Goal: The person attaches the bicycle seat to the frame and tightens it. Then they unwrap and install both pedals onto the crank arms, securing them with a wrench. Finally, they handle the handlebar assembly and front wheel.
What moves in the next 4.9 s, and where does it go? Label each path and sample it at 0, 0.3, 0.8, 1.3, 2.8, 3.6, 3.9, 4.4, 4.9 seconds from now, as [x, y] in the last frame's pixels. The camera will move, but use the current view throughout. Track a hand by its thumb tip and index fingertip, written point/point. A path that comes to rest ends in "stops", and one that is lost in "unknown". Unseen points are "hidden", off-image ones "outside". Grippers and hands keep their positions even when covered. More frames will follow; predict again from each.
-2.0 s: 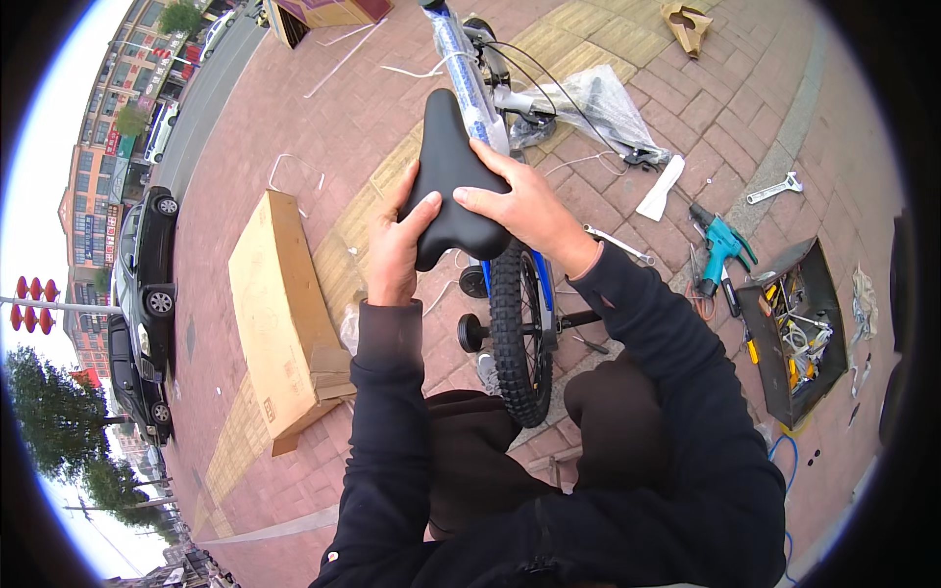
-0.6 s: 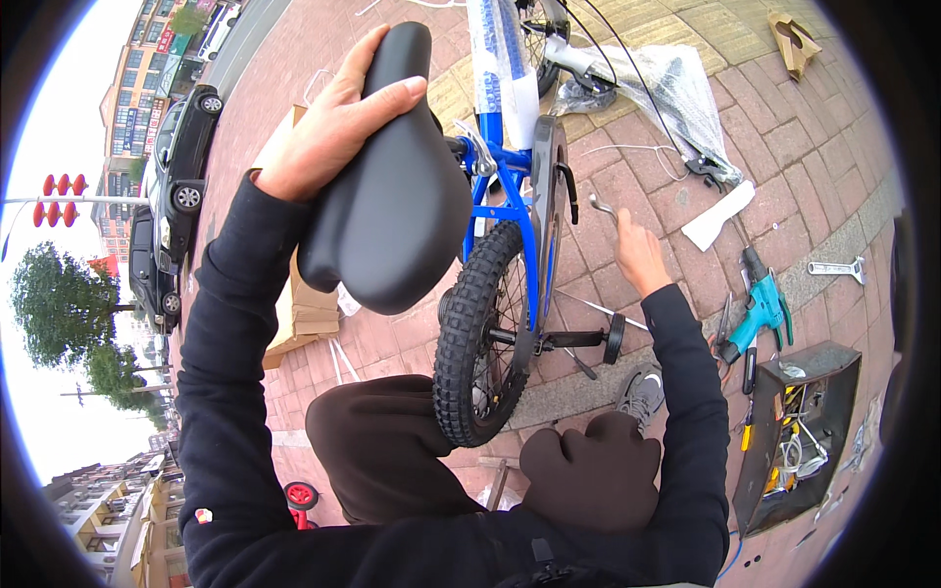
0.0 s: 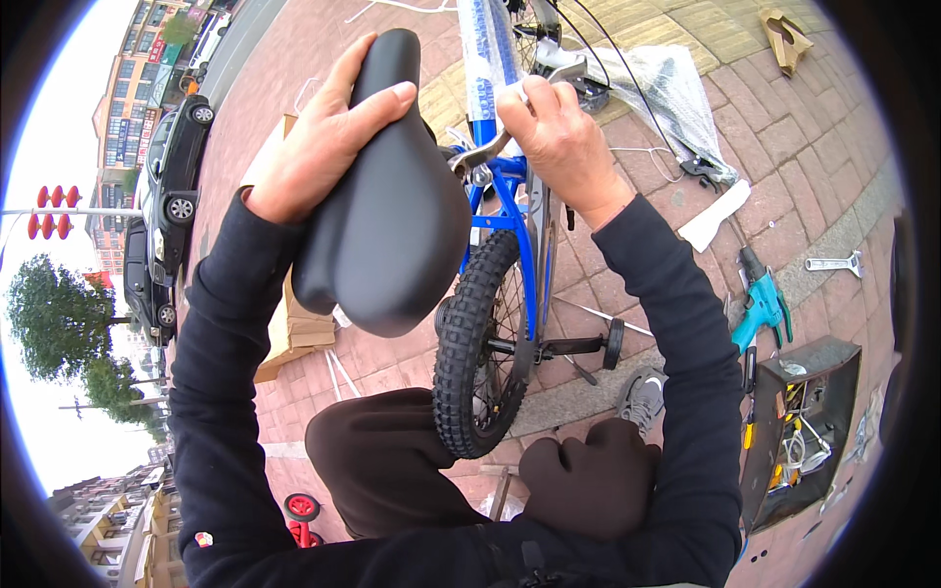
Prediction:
blue children's bicycle: [500, 191] [491, 194] [433, 236] [449, 253] [457, 203] [461, 223] [465, 208] [465, 200] [459, 201]
black bicycle seat: [385, 206] [389, 201] [402, 190] [416, 167] [358, 200] stops
L-shaped metal socket wrench: [507, 129] [498, 137] [557, 169] [488, 309] [484, 133] [466, 283] [466, 259] [508, 139] [480, 101]
left hand: [410, 94]/[386, 49] [380, 175]/[351, 83] [436, 283]/[396, 144] [435, 226]/[408, 126] [337, 287]/[335, 155] [354, 259]/[353, 150] [333, 266]/[338, 149] [333, 276]/[337, 152] [349, 278]/[344, 152]
right hand: [519, 115]/[511, 105] [505, 120]/[500, 110] [560, 179]/[560, 172] [473, 299]/[465, 306] [496, 114]/[498, 111] [452, 322]/[458, 322] [447, 303]/[455, 304] [545, 127]/[548, 123] [507, 73]/[500, 66]

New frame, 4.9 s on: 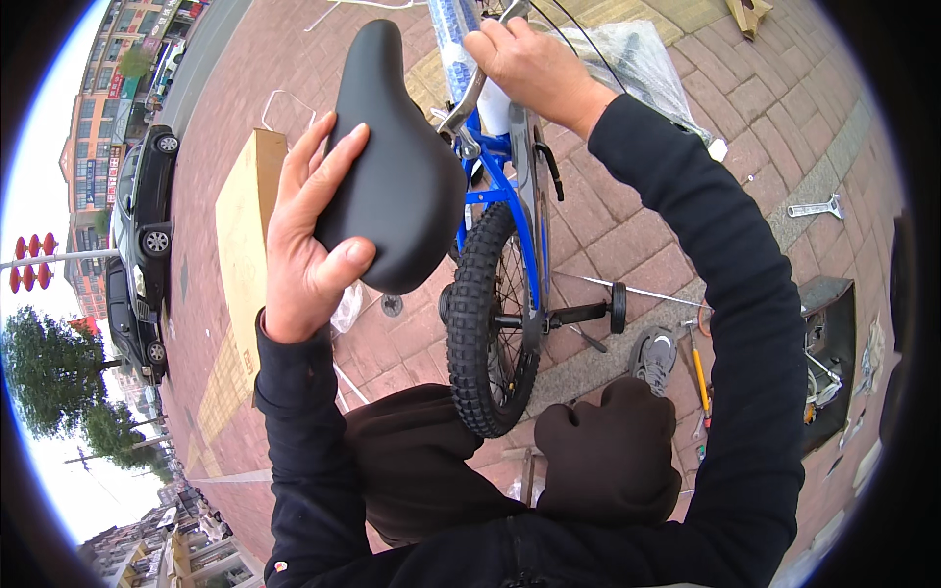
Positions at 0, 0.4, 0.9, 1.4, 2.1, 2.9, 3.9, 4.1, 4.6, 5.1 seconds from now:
blue children's bicycle: [488, 165] [490, 168] [486, 192] [488, 200] [487, 170] [481, 163] [491, 212] [491, 195] [500, 192] [481, 209]
black bicycle seat: [390, 169] [394, 168] [413, 163] [420, 144] [385, 170] [385, 174] [444, 139] [456, 133] [469, 127] [428, 159]
L-shaped metal socket wrench: [475, 81] [484, 90] [528, 102] [519, 287] [514, 140] [478, 115] [560, 196] [573, 211] [536, 248] [639, 219]
left hand: [389, 250]/[358, 131] [401, 246]/[367, 131] [446, 215]/[408, 119] [450, 175]/[420, 102] [372, 230]/[357, 134] [378, 247]/[351, 136] [455, 144]/[442, 100] [453, 127]/[451, 89] [453, 112]/[449, 71] [324, 200]/[348, 196]
right hand: [495, 54]/[488, 47] [494, 66]/[487, 58] [540, 100]/[532, 88] [528, 299]/[520, 333] [534, 150]/[539, 143] [492, 103]/[489, 94] [555, 176]/[562, 172] [555, 244]/[567, 247] [538, 261]/[549, 296] [629, 265]/[627, 295]

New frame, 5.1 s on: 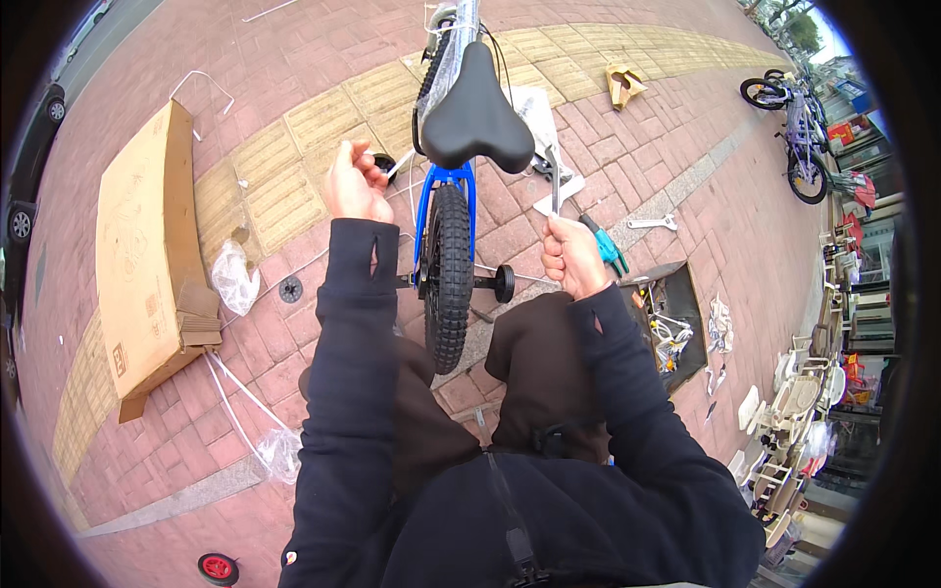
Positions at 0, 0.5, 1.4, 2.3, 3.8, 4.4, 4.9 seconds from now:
blue children's bicycle: [450, 173] [450, 173] [450, 173] [450, 173] [495, 140] [498, 148] [495, 156]
black bicycle seat: [476, 118] [476, 118] [476, 118] [476, 118] [560, 119] stops
L-shaped metal socket wrench: [556, 188] [562, 242] stops
left hand: [343, 137]/[364, 140] [367, 98]/[361, 89] [313, 106]/[336, 122] [373, 105]/[394, 111] [551, 123]/[548, 112] [395, 86]/[417, 91] [369, 154]/[366, 149]
right hand: [549, 214]/[547, 233] [567, 139]/[564, 136] [569, 144]/[560, 165] [561, 177]/[545, 178] [611, 128]/[587, 141] [616, 128]/[590, 136] [630, 136]/[598, 143]

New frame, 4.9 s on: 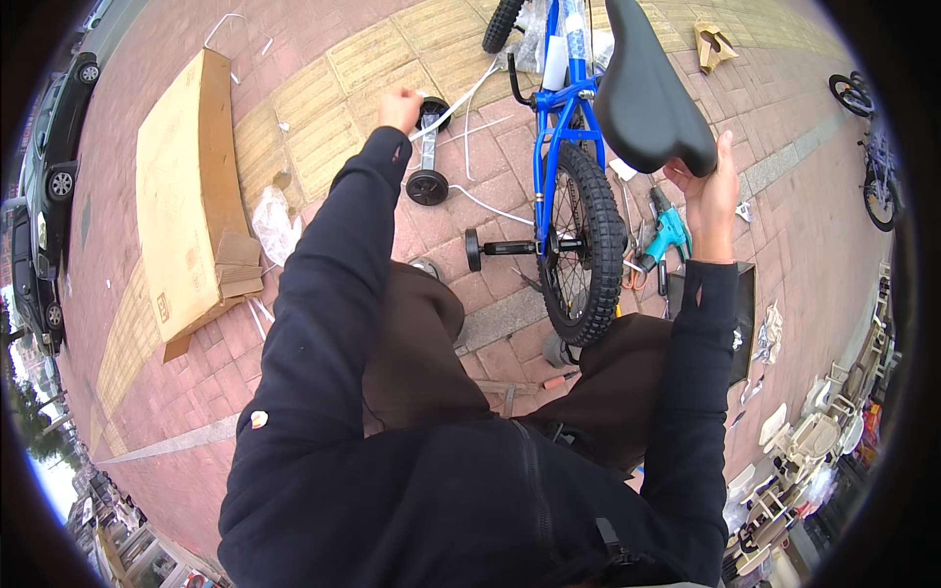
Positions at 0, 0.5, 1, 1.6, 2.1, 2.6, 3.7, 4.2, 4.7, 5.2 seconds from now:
blue children's bicycle: [562, 118] [561, 113] [561, 113] [572, 125] [574, 128] [566, 126] [408, 71] [421, 72] [426, 55] [426, 55]
black bicycle seat: [647, 96] [649, 106] [649, 106] hidden hidden [570, 79] [332, 8] [348, 20] [345, 35] [345, 35]
spare pair of training wheels: [428, 151] [429, 145] [356, 215] [342, 258] [342, 258] [342, 258] hidden hidden hidden hidden
bubble-wrapped handlebar assembly: [626, 109] [626, 109] [626, 109] [626, 109] [626, 109] [626, 109] [626, 109] [626, 109] [588, 67] [583, 65]
left hand: [417, 100]/[413, 93] [434, 184]/[435, 177] [338, 261]/[343, 242] [602, 265]/[583, 241] [610, 279]/[592, 245] [593, 269]/[579, 233] [339, 175]/[318, 141] [353, 176]/[316, 143] [462, 162]/[456, 132] [452, 132]/[454, 109]
right hand: [726, 133]/[687, 129] [695, 180]/[661, 176] [691, 195]/[670, 189] [670, 209]/[667, 192] [682, 220]/[678, 202] [675, 210]/[668, 189] [653, 208]/[649, 191] [658, 179]/[653, 171] [575, 118]/[590, 110] [583, 125]/[597, 107]

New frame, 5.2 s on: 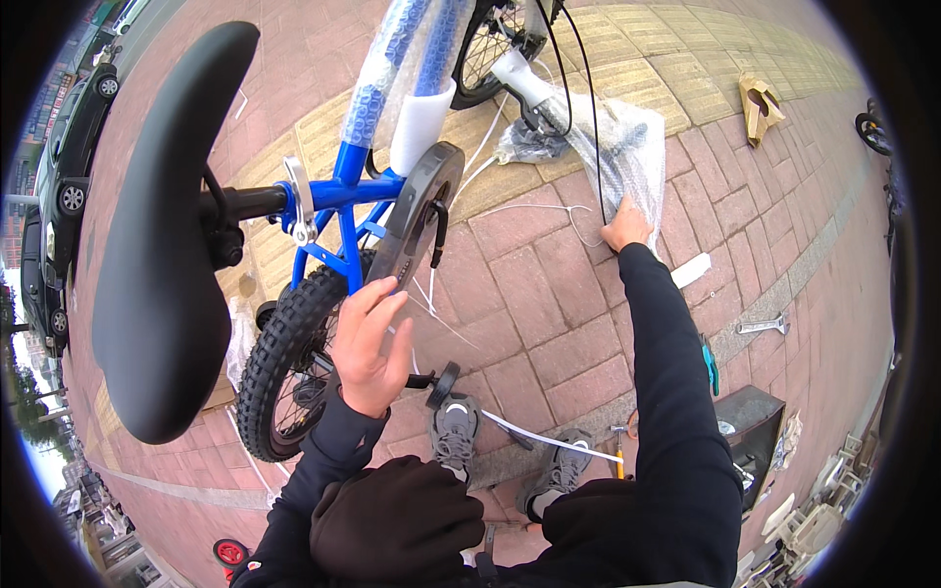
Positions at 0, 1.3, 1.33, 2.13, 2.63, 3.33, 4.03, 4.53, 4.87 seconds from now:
blue children's bicycle: [346, 198] [383, 274] [390, 270] [456, 306] [436, 307] [448, 306] [441, 338] stops
black bicycle seat: [162, 250] [208, 274] [217, 267] [244, 335] [227, 353] [226, 391] [220, 458] stops
bubble-wrapped handlebar assembly: [610, 147] [712, 569] [704, 574] [655, 438] [664, 394] stops
clear plastic pedal bag: [532, 141] [532, 141] [532, 141] [532, 141] [560, 238] [587, 396] outside [574, 547] [561, 530]
black pedals with orange reflectors: hidden hidden hidden hidden hidden [584, 384] outside [593, 566] [588, 551]
left hand: [402, 320]/[399, 294] [171, 282]/[182, 246] [172, 277]/[186, 241] [127, 329]/[163, 299] [126, 381]/[148, 328] [186, 432]/[197, 392] [574, 559]/[611, 557] [566, 544]/[565, 554] [567, 537]/[560, 536]

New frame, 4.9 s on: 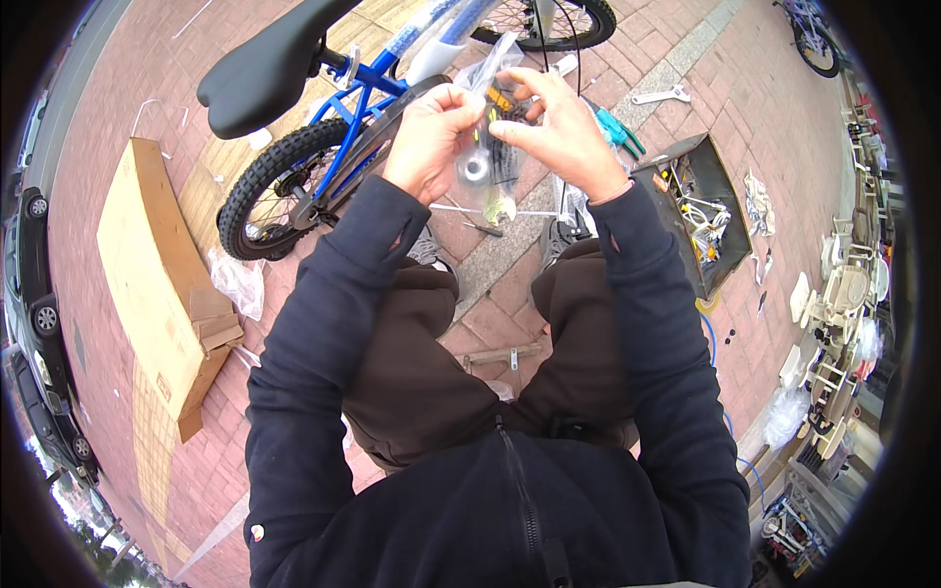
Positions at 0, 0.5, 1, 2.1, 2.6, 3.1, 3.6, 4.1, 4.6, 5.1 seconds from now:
clear plastic pedal bag: [490, 132] [508, 142] [503, 159] [493, 136] [486, 151] [481, 154] [491, 140] [494, 140] stops
black pedals with orange reflectors: [503, 110] [505, 161] [502, 169] [503, 147] [501, 165] [499, 166] [517, 144] stops
left hand: [478, 103]/[474, 105] [523, 118]/[517, 112] [489, 78]/[500, 99] [475, 124]/[483, 142] [494, 179]/[496, 168] [476, 170]/[482, 175] [478, 165]/[495, 167] [483, 187]/[481, 179] [497, 184]/[499, 170] [480, 187]/[479, 169]
right hand: [499, 129]/[504, 77] [506, 127]/[510, 121] [489, 135]/[502, 132] [503, 164]/[505, 150] [500, 192]/[501, 165] [505, 197]/[508, 161] [505, 172]/[509, 163] [529, 164]/[525, 166] [519, 162]/[514, 164] [542, 156]/[538, 155]

